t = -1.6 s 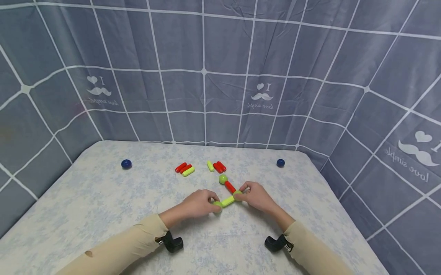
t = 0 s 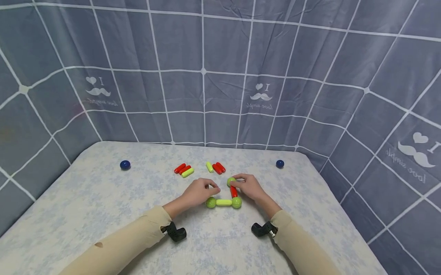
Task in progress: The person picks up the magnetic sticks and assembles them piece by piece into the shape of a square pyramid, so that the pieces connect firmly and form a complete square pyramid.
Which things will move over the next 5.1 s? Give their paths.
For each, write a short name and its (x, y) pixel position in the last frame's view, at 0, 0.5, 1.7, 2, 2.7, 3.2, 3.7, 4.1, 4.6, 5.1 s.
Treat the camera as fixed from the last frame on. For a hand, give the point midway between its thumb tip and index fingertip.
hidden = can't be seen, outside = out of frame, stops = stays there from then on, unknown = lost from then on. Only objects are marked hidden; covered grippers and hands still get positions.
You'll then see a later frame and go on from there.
red magnetic stick: (220, 167) (220, 167) (221, 172) (220, 172) (224, 173) (225, 175) (222, 176) (221, 180) stops
left hand: (218, 191) (220, 174) (222, 174) (220, 173) (221, 176) (221, 177) (219, 178) (217, 182) stops

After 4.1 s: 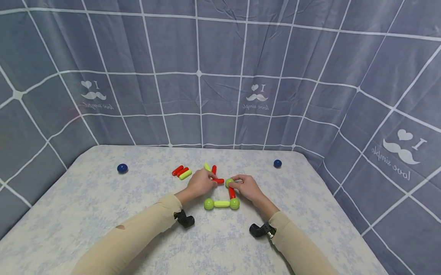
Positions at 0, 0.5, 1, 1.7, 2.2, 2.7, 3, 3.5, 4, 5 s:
blue magnetic ball: (123, 169) (123, 169) (123, 169) (123, 169) (123, 169) (123, 169) (123, 169) (123, 169) (123, 168) (147, 168)
left hand: (214, 183) (215, 184) (216, 183) (193, 175) (167, 168) (144, 162) (133, 160) (122, 162) (119, 166) (145, 167)

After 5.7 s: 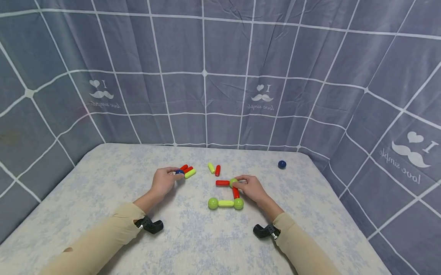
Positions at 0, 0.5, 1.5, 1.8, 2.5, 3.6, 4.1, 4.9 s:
blue magnetic ball: (179, 173) (199, 179) (212, 183) stops
red magnetic stick: (218, 170) (218, 170) (218, 170) (218, 170) (219, 169) (221, 169) (220, 167) (209, 173)
left hand: (179, 172) (198, 177) (212, 178) (214, 172) (217, 170) (217, 173) (216, 171) (206, 176)

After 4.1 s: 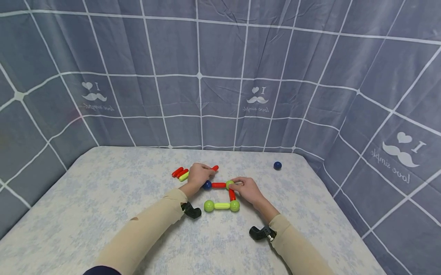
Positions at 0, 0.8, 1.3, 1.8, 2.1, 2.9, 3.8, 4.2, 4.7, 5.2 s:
red magnetic stick: (215, 169) (205, 175) (200, 185) (202, 190) (203, 192) (208, 194) stops
left hand: (212, 172) (201, 178) (197, 190) (199, 194) (201, 196) (205, 199) (205, 199) (205, 200) (203, 195) (203, 177)

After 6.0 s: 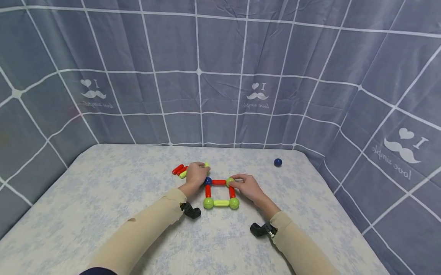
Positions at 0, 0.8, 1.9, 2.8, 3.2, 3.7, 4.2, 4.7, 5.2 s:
yellow-green magnetic stick: (207, 166) (209, 166) (208, 166) (209, 174) (209, 183) (209, 190) (211, 193) (208, 193) (207, 189)
left hand: (205, 167) (206, 169) (205, 167) (206, 175) (206, 183) (206, 191) (208, 194) (204, 194) (204, 196)

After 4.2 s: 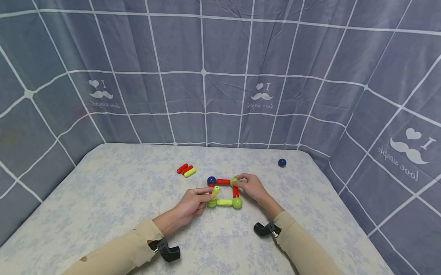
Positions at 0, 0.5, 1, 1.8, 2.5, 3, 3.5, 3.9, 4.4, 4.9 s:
magnetic frame of green balls and sticks: (236, 193) (235, 193) (234, 193) (227, 197) stops
red magnetic stick: (223, 182) (223, 182) (225, 181) (235, 185) stops
blue magnetic ball: (212, 181) (212, 180) (214, 178) (231, 176) stops
red magnetic stick: (211, 187) (213, 186) (214, 185) (221, 178) stops
yellow-green magnetic stick: (215, 192) (212, 192) (211, 188) (212, 174) stops
left hand: (212, 193) (209, 193) (208, 195) (208, 178) (210, 177) (207, 175) (194, 170) (192, 170) (193, 172) (195, 172)
right hand: (230, 182) (230, 181) (231, 182) (236, 195) (234, 175) stops

